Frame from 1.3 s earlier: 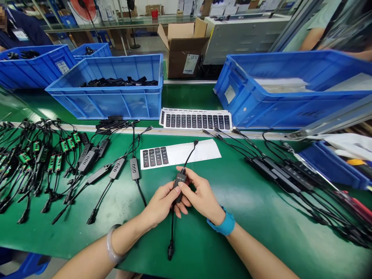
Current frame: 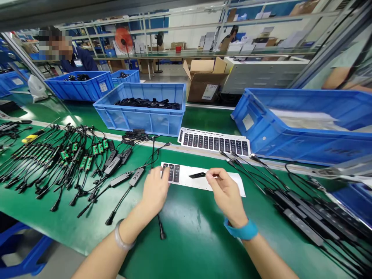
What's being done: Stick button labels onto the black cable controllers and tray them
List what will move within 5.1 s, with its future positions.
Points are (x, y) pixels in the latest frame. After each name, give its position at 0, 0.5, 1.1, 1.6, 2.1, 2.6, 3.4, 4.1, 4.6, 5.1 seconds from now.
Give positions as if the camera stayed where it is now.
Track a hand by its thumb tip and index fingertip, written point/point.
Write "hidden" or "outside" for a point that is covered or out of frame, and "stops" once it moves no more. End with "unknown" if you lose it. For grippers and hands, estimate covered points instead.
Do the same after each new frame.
black cable controller: (162, 175) (167, 173) (195, 199) (196, 198) (197, 199) (196, 198) (196, 200) (193, 201) (208, 191) (251, 206)
black button label: (198, 175) (206, 185) (198, 199) (198, 199) (198, 199) (198, 199) (197, 199) (194, 199) (208, 191) hidden
left hand: (164, 182)/(168, 170) (173, 175)/(169, 167) (202, 216)/(199, 190) (201, 216)/(199, 191) (201, 216)/(200, 192) (202, 214)/(201, 192) (204, 214)/(200, 192) (201, 200)/(202, 209) (173, 179)/(172, 175) (156, 168)/(159, 163)
right hand: (207, 174)/(206, 177) (214, 184)/(215, 182) (199, 190)/(202, 188) (198, 192)/(201, 189) (198, 192)/(202, 189) (198, 192)/(201, 188) (198, 192)/(202, 185) (200, 191)/(191, 182) (210, 183)/(203, 169) (257, 183)/(255, 172)

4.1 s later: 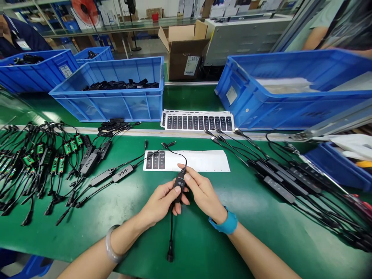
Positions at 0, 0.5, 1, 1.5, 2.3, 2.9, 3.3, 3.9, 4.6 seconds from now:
black cable controller: (178, 187) (192, 174) (233, 182) (280, 190) stops
black cable controller: (122, 174) (122, 174) (122, 174) (122, 174) (164, 167) (184, 185) stops
black button label: (179, 185) (192, 174) hidden hidden hidden hidden hidden hidden hidden
black button label: (162, 160) (162, 160) (162, 160) (162, 162) (190, 176) (186, 185) stops
left hand: (184, 186)/(187, 193) (156, 168)/(156, 163) (138, 159)/(141, 153) (148, 169)/(157, 166) (171, 175)/(170, 173) (190, 200)/(189, 181) (191, 199)/(189, 181) (192, 199)/(190, 184) (196, 203)/(194, 197)
right hand: (184, 175)/(175, 167) (193, 166)/(187, 153) (239, 157)/(237, 147) (163, 159)/(161, 159) (195, 172)/(196, 169) (185, 179)/(190, 175) (185, 178)/(190, 175) (185, 179)/(189, 175) (177, 188)/(179, 170)

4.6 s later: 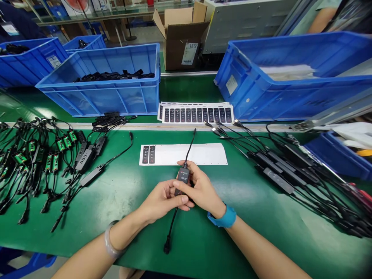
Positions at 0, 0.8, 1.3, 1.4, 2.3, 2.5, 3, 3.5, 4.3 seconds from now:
black cable controller: (182, 181) (238, 163) (279, 182) stops
black cable controller: (91, 176) (91, 176) (91, 176) (91, 176) (119, 158) (126, 154) (175, 180) (180, 184) (181, 183)
black button label: (183, 180) (238, 164) hidden hidden hidden hidden hidden hidden hidden
black button label: (152, 154) (152, 154) (152, 154) (152, 154) (188, 157) (184, 159) (192, 167) (182, 183) (182, 183)
left hand: (194, 197)/(192, 190) (184, 189)/(185, 178) (185, 198)/(181, 168) (186, 198)/(182, 168) (101, 165)/(100, 161) (124, 150)/(129, 145) (180, 199)/(181, 171) (187, 201)/(187, 173) (186, 199)/(187, 172)
right hand: (175, 182)/(176, 164) (233, 151)/(228, 139) (157, 152)/(155, 148) (153, 155)/(152, 149) (194, 161)/(199, 158) (192, 163)/(197, 160) (205, 162)/(204, 163) (182, 174)/(186, 173) (182, 174)/(186, 172)

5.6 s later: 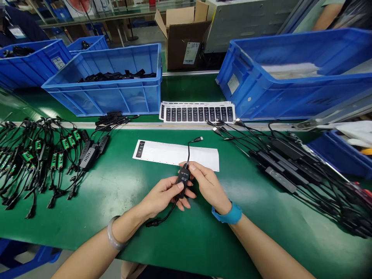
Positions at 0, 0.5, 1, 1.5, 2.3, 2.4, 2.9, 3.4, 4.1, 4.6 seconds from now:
black cable controller: (182, 182) (208, 164) (280, 180) stops
black cable controller: (87, 158) (87, 158) (87, 158) (87, 158) (98, 142) (120, 142) (178, 173) (180, 176) stops
black button label: (183, 181) (209, 164) hidden hidden hidden hidden hidden hidden hidden hidden
black button label: (140, 149) (140, 149) (140, 149) (142, 157) (189, 163) (188, 162) (186, 171) (181, 175) stops
left hand: (188, 183)/(191, 186) (185, 181)/(185, 173) (187, 194)/(184, 169) (186, 191)/(183, 169) (103, 148)/(96, 145) (126, 146)/(120, 143) (184, 188)/(183, 170) (187, 190)/(186, 173) (187, 189)/(186, 172) (187, 187)/(186, 173)
right hand: (189, 166)/(179, 167) (212, 159)/(206, 146) (152, 153)/(154, 142) (145, 153)/(146, 150) (199, 158)/(199, 159) (199, 157)/(198, 157) (187, 164)/(191, 164) (181, 169)/(186, 166) stops

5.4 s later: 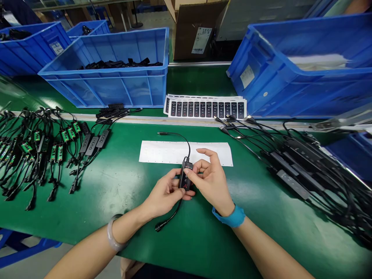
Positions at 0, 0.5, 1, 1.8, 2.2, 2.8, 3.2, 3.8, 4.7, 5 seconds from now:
black cable controller: (293, 184) (293, 184) (293, 184) (293, 184) (277, 193) (252, 206) (252, 205) (243, 204) stops
black cable controller: (185, 177) (187, 179) (182, 177) (167, 161) (195, 179) (235, 201) (241, 212) (240, 209) (245, 212) (246, 213)
black button label: (186, 177) (187, 179) (182, 176) (167, 161) (196, 180) (236, 201) hidden hidden hidden hidden
white label backing sheet: (185, 153) (185, 153) (185, 153) outside (341, 48) stops
bunch of black cable controllers: hidden hidden hidden hidden hidden (258, 185) (264, 190) (256, 187) (251, 196) (259, 202)
left hand: (194, 190)/(191, 174) (197, 188)/(194, 188) (188, 177)/(189, 184) (171, 165)/(166, 156) (198, 178)/(195, 176) (229, 199)/(232, 190) (227, 207)/(238, 206) (243, 214)/(245, 200) (243, 216)/(270, 193) (245, 218)/(272, 193)
right hand: (187, 168)/(194, 154) (188, 165)/(183, 162) (184, 170)/(181, 154) outside (270, 150)/(273, 137) (272, 200)/(267, 188) (272, 221)/(262, 205) (265, 204)/(260, 207) (270, 185)/(263, 176) (283, 186)/(270, 179)

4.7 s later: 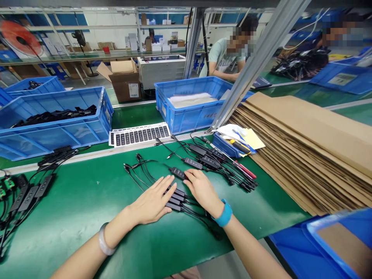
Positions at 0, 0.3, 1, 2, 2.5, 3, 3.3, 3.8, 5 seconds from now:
bunch of black cable controllers: (177, 193) (177, 195) (176, 195) (167, 193) (160, 195) (158, 198) (189, 235) hidden outside
left hand: (172, 211)/(180, 186) (173, 212)/(180, 185) (174, 212)/(175, 180) (158, 185)/(167, 169) (160, 181)/(168, 169) (160, 185)/(168, 172) (161, 197)/(168, 176) (220, 234)/(232, 215) (218, 231)/(230, 215)
right hand: (187, 180)/(183, 175) (190, 178)/(185, 176) (172, 213)/(176, 178) (167, 185)/(157, 188) (164, 178)/(154, 186) (163, 182)/(153, 192) (209, 208)/(180, 237) unknown

